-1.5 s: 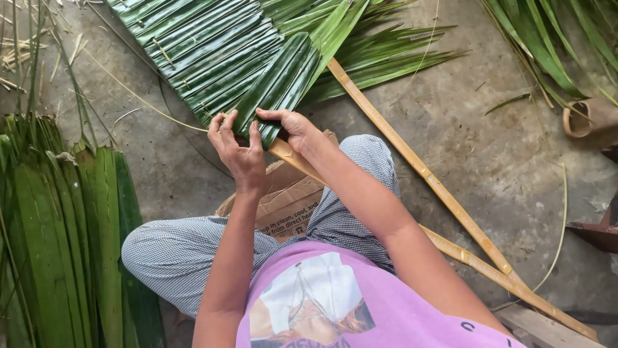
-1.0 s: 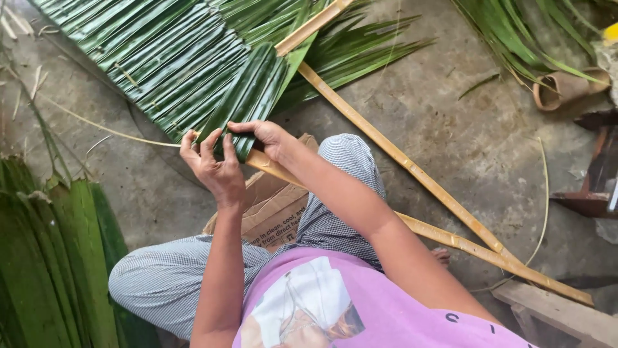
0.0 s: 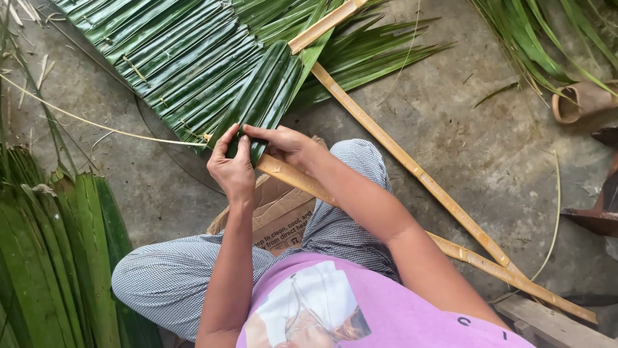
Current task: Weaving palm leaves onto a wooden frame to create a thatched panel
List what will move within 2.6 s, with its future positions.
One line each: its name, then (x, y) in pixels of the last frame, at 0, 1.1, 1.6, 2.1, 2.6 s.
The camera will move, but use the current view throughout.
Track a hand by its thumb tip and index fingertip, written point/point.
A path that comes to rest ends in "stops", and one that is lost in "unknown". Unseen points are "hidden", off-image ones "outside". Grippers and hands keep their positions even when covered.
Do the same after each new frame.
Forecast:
flat bamboo slat: (326, 23) (364, 13) outside (448, 6) outside
long bamboo frame slat: (433, 240) (372, 194) (382, 197) (398, 202) (382, 198)
right hand: (249, 131)/(252, 134) (340, 35)/(341, 37) (355, 13)/(357, 10) (454, 5)/(446, 3) (397, 5)/(387, 13)

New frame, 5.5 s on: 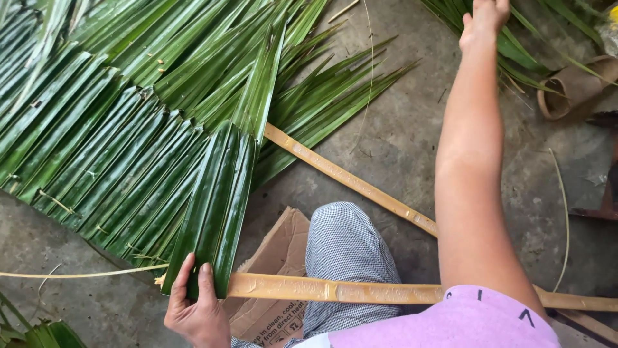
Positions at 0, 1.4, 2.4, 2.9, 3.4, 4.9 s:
thin stitching strip: (82, 276) (82, 276) (38, 296) (27, 322) (80, 181) (116, 273)
folded green palm leaf: (214, 205) (221, 235) (226, 233) (239, 196) (224, 225) (224, 217)
long bamboo frame slat: (406, 294) (310, 324) (474, 347) outside (462, 344) (465, 338)
left hand: (205, 271)/(189, 259) (213, 303)/(189, 300) (207, 297)/(204, 304) outside outside outside
right hand: (484, 3)/outside (213, 259)/(215, 256) (205, 258)/(221, 240) (210, 261)/(213, 250) (213, 259)/(211, 251) (203, 254)/(216, 234)

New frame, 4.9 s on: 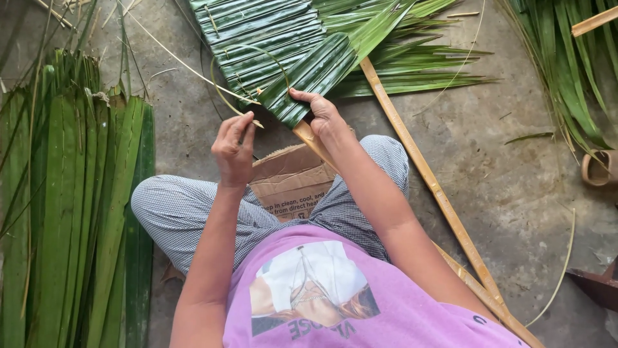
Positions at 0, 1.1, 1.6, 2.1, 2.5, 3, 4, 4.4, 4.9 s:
thin stitching strip: (214, 82) (236, 101) (239, 96) (234, 100) (245, 93) (243, 84) (245, 94) (253, 61) (256, 39)
long bamboo frame slat: (442, 254) (443, 254) (442, 253) (437, 250) (442, 254) (440, 249) (428, 242) stops
left hand: (255, 125)/(255, 115) (277, 118)/(280, 120) (276, 119)/(279, 122) (269, 119)/(273, 120) (276, 118)/(281, 122) (277, 119)/(282, 123) (276, 120)/(284, 118) (289, 93)/(287, 94) (297, 93)/(289, 89)

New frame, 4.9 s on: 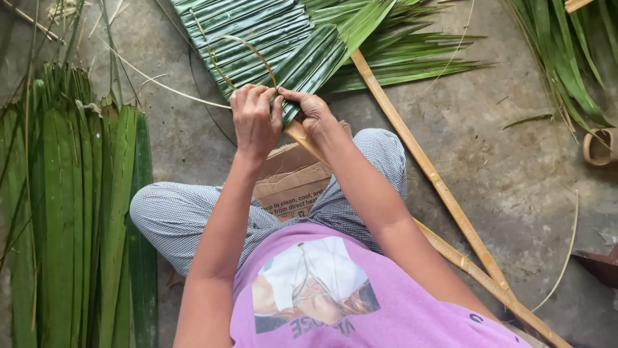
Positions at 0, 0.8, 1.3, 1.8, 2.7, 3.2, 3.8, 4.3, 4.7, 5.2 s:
thin stitching strip: (237, 39) (262, 20) (260, 30) (271, 30) (264, 23) (288, 27) (282, 24) (269, 34) (260, 40) (266, 43)
left hand: (283, 92)/(274, 88) (287, 76)/(285, 78) (280, 87)/(278, 87) (278, 93)/(275, 90) (275, 35)/(270, 33) (291, 52)/(287, 55) (286, 47)/(276, 40) (281, 11)/(274, 26) (270, 73)/(257, 84) (282, 95)/(279, 93)

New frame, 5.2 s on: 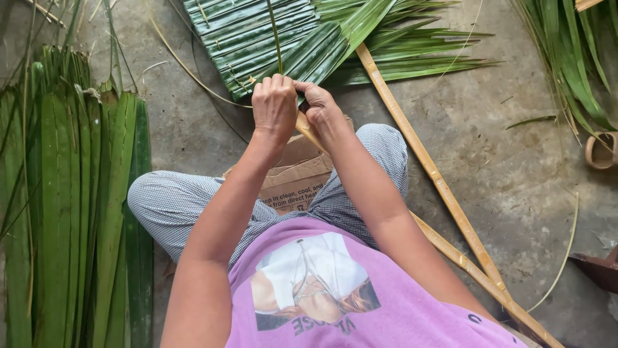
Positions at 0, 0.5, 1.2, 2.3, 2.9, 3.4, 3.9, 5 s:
thin stitching strip: (275, 34) (272, 41) (291, 8) outside (244, 26) (248, 32) hidden (288, 11)
long bamboo frame slat: (423, 225) (422, 224) (423, 224) (426, 223) (428, 222) (427, 220) (431, 228) (440, 238)
left hand: (290, 88)/(287, 86) outside/(294, 3) (263, 11)/(263, 4) outside (222, 16)/(223, 10) (225, 22)/(227, 16) unknown

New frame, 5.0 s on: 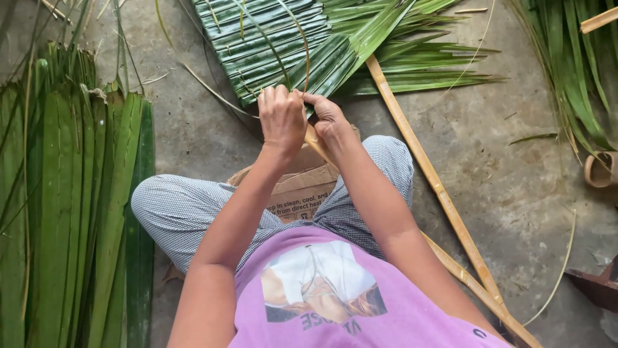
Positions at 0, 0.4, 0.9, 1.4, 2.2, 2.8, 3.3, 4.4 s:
thin stitching strip: (297, 27) (312, 26) (325, 27) (250, 43) (266, 65) (256, 81) (245, 119) (375, 112)
folded green palm leaf: (323, 70) (327, 72) (336, 64) (334, 75) (320, 67) (320, 74) (310, 75) (314, 69)
left hand: (301, 99)/(295, 102) (311, 94)/(297, 100) (329, 72)/(306, 71) (328, 59)/(312, 57) (309, 103)/(309, 97) (296, 92)/(287, 75) (238, 97)/(242, 101) (363, 116)/(366, 104)

